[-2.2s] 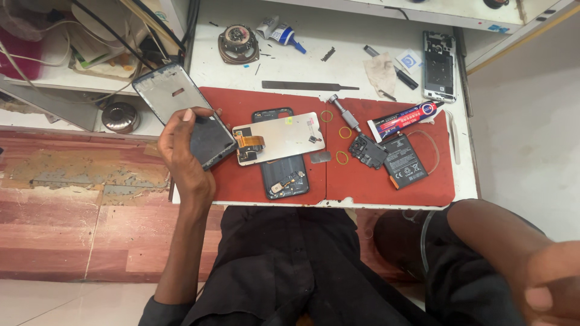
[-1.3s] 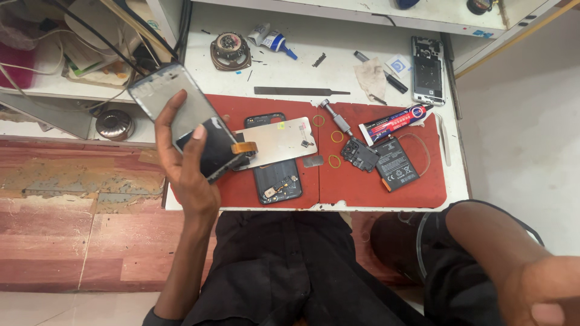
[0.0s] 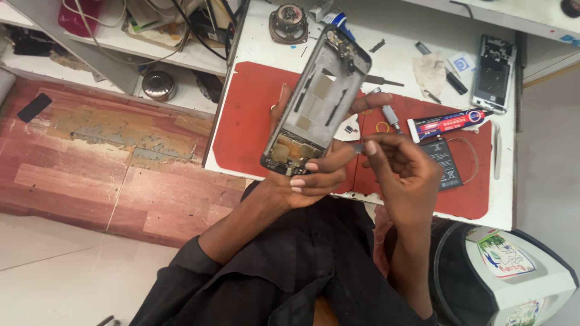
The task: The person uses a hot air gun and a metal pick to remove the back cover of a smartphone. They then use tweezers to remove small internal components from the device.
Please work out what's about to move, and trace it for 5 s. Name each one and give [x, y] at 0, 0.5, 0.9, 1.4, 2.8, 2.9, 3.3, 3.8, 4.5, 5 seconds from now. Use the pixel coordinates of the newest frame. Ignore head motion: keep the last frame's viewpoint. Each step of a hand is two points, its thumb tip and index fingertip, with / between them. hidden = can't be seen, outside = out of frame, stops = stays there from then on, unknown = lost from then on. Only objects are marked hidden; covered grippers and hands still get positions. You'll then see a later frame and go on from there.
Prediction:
gray phone midframe: [316, 100] [313, 106] [314, 111] [323, 116] [321, 121] [320, 121] [321, 126] [318, 137] [242, 101] [292, 136]
phone motherboard: [295, 152] [302, 157] [310, 159] [313, 166] [337, 152] [349, 150] [409, 126] [533, 113] [416, 107] [394, 118]
left hand: [282, 83]/[383, 97] [275, 93]/[371, 97] [276, 97]/[361, 90] [304, 113]/[372, 97] [308, 113]/[367, 103] [307, 113]/[368, 103] [299, 113]/[373, 107] [292, 125]/[377, 118] [218, 102]/[288, 71] [260, 136]/[337, 114]
right hand: [369, 145]/[369, 139] [402, 137]/[403, 130] [325, 186]/[345, 150] [323, 193]/[335, 157] [349, 159]/[357, 149] [358, 153]/[367, 144] [419, 138]/[421, 132] [549, 134]/[532, 127] [424, 118]/[426, 115] [412, 133]/[406, 128]

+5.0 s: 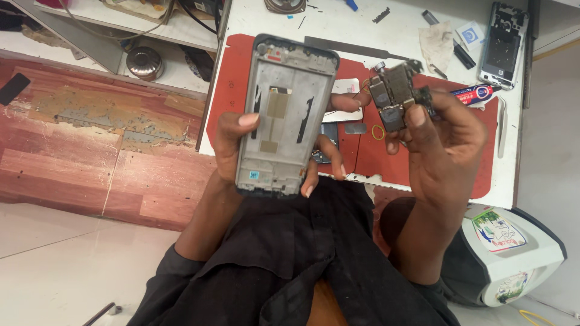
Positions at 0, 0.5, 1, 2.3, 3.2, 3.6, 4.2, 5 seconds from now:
gray phone midframe: [285, 116] [269, 119] [227, 88] [307, 104] [310, 102] [318, 105] [332, 130] [336, 138]
phone motherboard: [397, 95] [400, 122] [429, 53] hidden [370, 79] stops
left hand: [249, 116]/[335, 91] [231, 130]/[326, 100] [196, 93]/[262, 39] [251, 69]/[347, 67] [256, 70]/[354, 70] [268, 77]/[358, 81] [284, 104]/[361, 136] [298, 116]/[358, 149]
right hand: [416, 112]/[410, 107] [422, 118]/[428, 122] [444, 68]/[454, 51] [380, 85]/[380, 74] [393, 100]/[398, 93] [414, 107]/[407, 120] [396, 133]/[409, 121] [387, 130]/[395, 126]

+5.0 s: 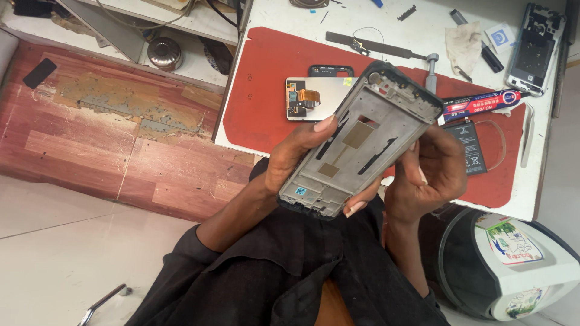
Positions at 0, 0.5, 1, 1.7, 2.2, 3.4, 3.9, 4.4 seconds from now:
gray phone midframe: [361, 140] [358, 141] [332, 132] [320, 113] [266, 94] [337, 136] [323, 110] [323, 118]
curved metal tweezers: [527, 136] [527, 136] [527, 136] [527, 136] [527, 136] [526, 116] [553, 155] [535, 133]
left hand: [323, 115]/[382, 153] [322, 112]/[385, 152] [308, 114]/[364, 123] [302, 100]/[336, 72] [227, 80]/[278, 51] [301, 99]/[379, 90] [279, 77]/[348, 53] [283, 66]/[356, 38]
right hand: [411, 135]/[420, 131] [405, 136]/[416, 122] [384, 136]/[391, 132] [351, 173]/[363, 172] [334, 182]/[346, 180] [529, 134]/[532, 136] [563, 148]/[550, 154] [554, 133]/[536, 130]

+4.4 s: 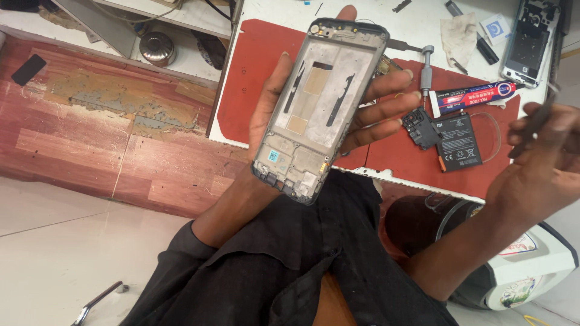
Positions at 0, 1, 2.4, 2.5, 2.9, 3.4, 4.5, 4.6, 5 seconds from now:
gray phone midframe: [321, 110] [355, 137] [354, 147] [352, 147] [355, 150] [353, 147] [332, 116] [328, 116] [332, 119]
curved metal tweezers: [535, 125] [412, 115] [411, 119] [409, 119] [412, 128] [400, 124] [368, 161] [377, 163] [422, 163]
left hand: [280, 58]/[354, 28] [346, 120]/[373, 62] [358, 138]/[388, 82] [356, 140]/[391, 81] [374, 140]/[401, 83] [349, 125]/[383, 79] [312, 94]/[344, 52] [305, 91]/[343, 48] [300, 96]/[348, 45]
right hand: [554, 125]/[536, 122] [396, 118]/[420, 91] [403, 128]/[408, 113] [401, 128]/[406, 116] [403, 133]/[412, 118] [383, 122]/[395, 110] [346, 168]/[357, 152] [356, 163]/[370, 151] [404, 146]/[425, 141]

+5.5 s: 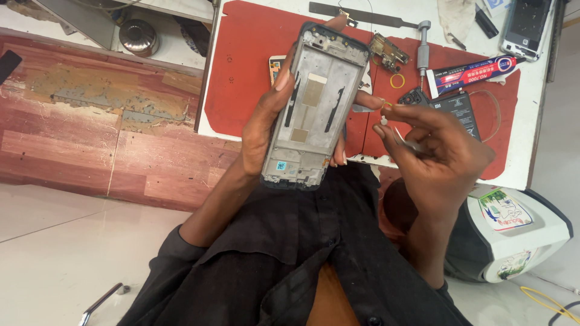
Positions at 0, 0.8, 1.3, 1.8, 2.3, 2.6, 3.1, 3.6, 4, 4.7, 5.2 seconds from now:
gray phone midframe: [315, 106] [293, 78] [287, 83] [281, 87] [270, 88] [265, 89] [269, 93] [272, 91] [289, 84] [291, 136] [299, 153]
curved metal tweezers: [408, 145] [389, 125] [349, 145] [344, 143] [345, 147] [344, 147] [349, 153] [352, 142] [375, 147] [377, 163] [360, 164]
tiny white phone component: [383, 120] [360, 123] stops
left hand: [282, 80]/[330, 21] [244, 57]/[310, 34] [236, 74]/[314, 50] [237, 94]/[315, 67] [243, 117]/[259, 51] [242, 120]/[255, 51] [238, 133]/[259, 59] [235, 119]/[274, 47] [314, 96]/[306, 61] [318, 153]/[307, 133] [309, 163]/[304, 155]
right hand: [383, 128]/[405, 106] [389, 130]/[390, 114] [350, 154]/[353, 141] [343, 147]/[347, 135] [333, 138]/[341, 131] [329, 137]/[340, 131] [334, 142]/[344, 134] [349, 137]/[356, 131] [375, 147]/[380, 144] [376, 162]/[390, 156] [361, 170]/[369, 161]

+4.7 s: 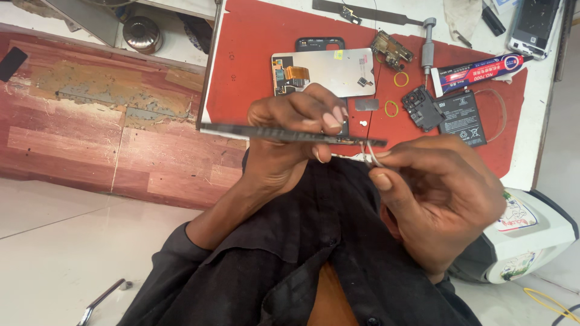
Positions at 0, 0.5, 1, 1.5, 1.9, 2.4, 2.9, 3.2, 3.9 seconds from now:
gray phone midframe: [292, 136] [299, 153] [296, 164] [299, 168] [295, 165] [296, 166] [271, 91] [249, 64] [239, 62]
curved metal tweezers: [378, 163] [361, 164] [362, 171] [358, 165] [360, 158] [361, 150] [399, 123] [337, 188] [289, 155]
left hand: [319, 153]/[308, 133] [309, 163]/[304, 155] [316, 185]/[313, 172] [335, 192]/[323, 177] [333, 190]/[316, 174] [334, 190]/[315, 173] [299, 93]/[282, 91] [262, 67]/[244, 50] [239, 65]/[233, 38]
right hand: [377, 163]/[391, 157] [362, 170]/[370, 161] [363, 177]/[367, 167] [357, 168]/[369, 161] [361, 162]/[373, 155] [363, 153]/[376, 147] [393, 126]/[402, 119] [325, 193]/[325, 179] [290, 160]/[295, 137]

